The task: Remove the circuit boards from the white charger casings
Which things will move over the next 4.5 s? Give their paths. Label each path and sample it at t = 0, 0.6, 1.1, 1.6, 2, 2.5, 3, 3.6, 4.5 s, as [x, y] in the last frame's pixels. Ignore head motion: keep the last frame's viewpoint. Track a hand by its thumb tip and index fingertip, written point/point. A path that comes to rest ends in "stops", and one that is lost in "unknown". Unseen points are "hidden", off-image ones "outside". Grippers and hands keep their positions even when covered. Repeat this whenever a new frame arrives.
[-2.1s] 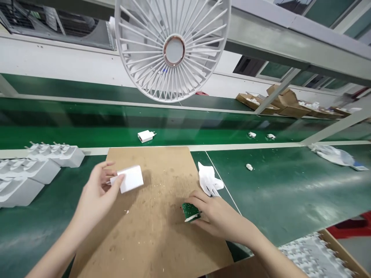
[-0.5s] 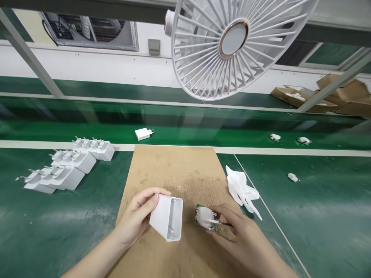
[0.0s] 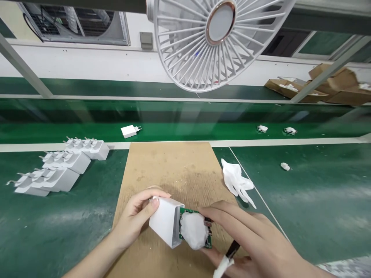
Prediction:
white charger casing: [166, 221] [169, 218] [171, 217] [173, 220] [170, 215] [152, 218] [155, 221] stops
green circuit board with white paste: [195, 229] [190, 226] [189, 223] [181, 224] [174, 221] [167, 222] [170, 228] stops
thin black tool with white-wrapped handle: [227, 259] [212, 259] [207, 256] [205, 265] [196, 241] [239, 203] [204, 244] [212, 250] [218, 246]
left hand: [159, 197]/[169, 196] [159, 198]/[169, 197] [160, 197]/[169, 195] [162, 199]/[170, 197] [157, 205]/[166, 184] [172, 228]/[175, 203] [175, 239]/[175, 205] [178, 237]/[174, 208] [175, 238]/[177, 216]
right hand: [205, 235]/[197, 213] [210, 227]/[195, 211] [211, 225]/[197, 214] [204, 229]/[186, 204] [185, 215]/[173, 207] [224, 199]/[188, 197] [197, 241]/[180, 247] [188, 228]/[175, 239] [201, 239]/[184, 241]

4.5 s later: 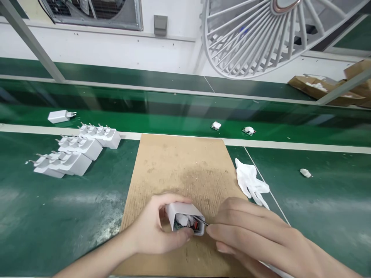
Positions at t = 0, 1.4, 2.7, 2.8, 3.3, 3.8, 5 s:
white charger casing: [185, 218] [183, 222] [144, 107] stops
white charger casing: hidden hidden hidden hidden [117, 136] [161, 165] [173, 187]
green circuit board with white paste: [216, 126] [216, 126] [175, 122] [172, 122] [174, 167] stops
green circuit board with white paste: [249, 130] [249, 130] [249, 130] [249, 130] [249, 130] [198, 124] [200, 188]
thin black tool with white-wrapped handle: [249, 253] [249, 269] hidden hidden hidden hidden [218, 229]
left hand: [193, 234]/[194, 212] [191, 234]/[190, 205] [115, 139]/[114, 130] [115, 140]/[117, 135] [120, 138]/[123, 138] [152, 157]/[150, 148] [163, 177]/[163, 170]
right hand: [226, 241]/[209, 241] [215, 241]/[196, 241] [176, 122]/[174, 118] [173, 122]/[171, 119] [186, 145]/[185, 140] [193, 128]/[196, 126] [207, 195]/[202, 184]

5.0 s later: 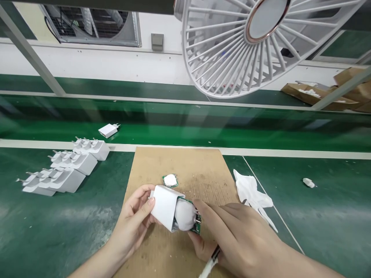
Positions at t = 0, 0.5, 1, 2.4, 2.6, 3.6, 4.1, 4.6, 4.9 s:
white charger casing: [166, 207] [171, 207] [171, 224] [145, 222] [144, 222] [116, 223] [145, 150] [153, 135] [153, 135]
white charger casing: hidden hidden hidden hidden hidden hidden hidden [52, 176] [101, 173]
green circuit board with white paste: [187, 215] [189, 214] [176, 232] [149, 226] [148, 226] [127, 223] [149, 150] hidden hidden
thin black tool with white-wrapped handle: [212, 262] [203, 265] [197, 246] [210, 258] [203, 255] [209, 224] hidden hidden hidden
left hand: [156, 196]/[156, 187] [158, 196]/[158, 188] [161, 196]/[170, 196] [172, 231]/[172, 213] [171, 232]/[172, 212] [163, 217]/[162, 206] [108, 170]/[81, 155] [71, 177]/[69, 173] [95, 170]/[91, 164]
right hand: [200, 217]/[195, 205] [196, 217]/[192, 202] [187, 224]/[173, 203] [187, 226]/[183, 247] [180, 223]/[180, 245] [184, 217]/[182, 232] [165, 148]/[169, 144] [172, 185]/[168, 171] [179, 188]/[174, 183]

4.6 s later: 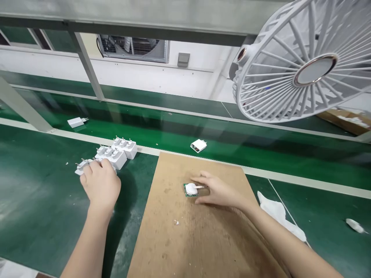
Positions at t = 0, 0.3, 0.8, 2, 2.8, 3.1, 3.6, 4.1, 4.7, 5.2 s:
white charger casing: [100, 164] [139, 169] [182, 210] [183, 212] [183, 211] [184, 213] [197, 220] [189, 219] [193, 229] [194, 232]
green circuit board with white paste: [191, 189] [195, 193] [214, 229] [205, 225] [204, 224] [199, 223] [196, 223] [188, 221] [193, 234] [196, 237]
thin black tool with white-wrapped handle: hidden hidden [260, 272] [234, 271] [229, 270] [223, 269] [230, 252] [287, 228] [264, 265] [270, 263]
left hand: [112, 168]/[110, 164] [136, 166]/[132, 161] [176, 189]/[176, 188] [179, 193]/[179, 190] [179, 192]/[178, 190] [179, 193]/[179, 191] [179, 199]/[188, 194] [195, 226]/[194, 206] [199, 241]/[198, 217] [202, 244]/[204, 230]
right hand: [195, 194]/[192, 179] [202, 198]/[197, 192] [225, 240]/[223, 214] [221, 233]/[216, 222] [218, 231]/[215, 225] [211, 238]/[207, 217] [206, 223]/[197, 215] [298, 224]/[228, 209] [225, 245]/[210, 245] [229, 246]/[214, 249]

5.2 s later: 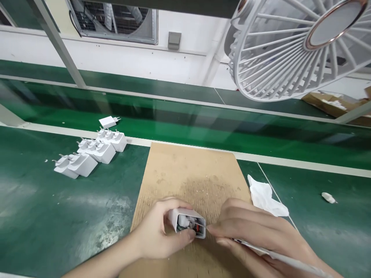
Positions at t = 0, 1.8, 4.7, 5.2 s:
white charger casing: [187, 222] [181, 192] hidden hidden
green circuit board with white paste: [189, 225] [174, 198] hidden hidden
thin black tool with white-wrapped handle: [264, 251] [254, 183] hidden hidden
left hand: [195, 232]/[196, 218] [181, 201]/[176, 179] outside outside
right hand: [222, 235]/[206, 241] [220, 191]/[208, 194] outside outside

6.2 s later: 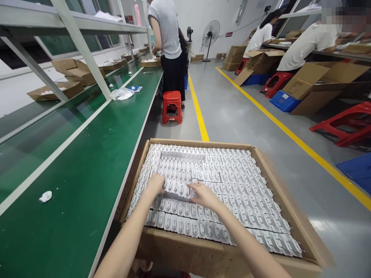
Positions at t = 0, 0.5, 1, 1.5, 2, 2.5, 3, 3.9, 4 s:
left hand: [165, 186]/[163, 181] [151, 195]/[146, 183] unknown

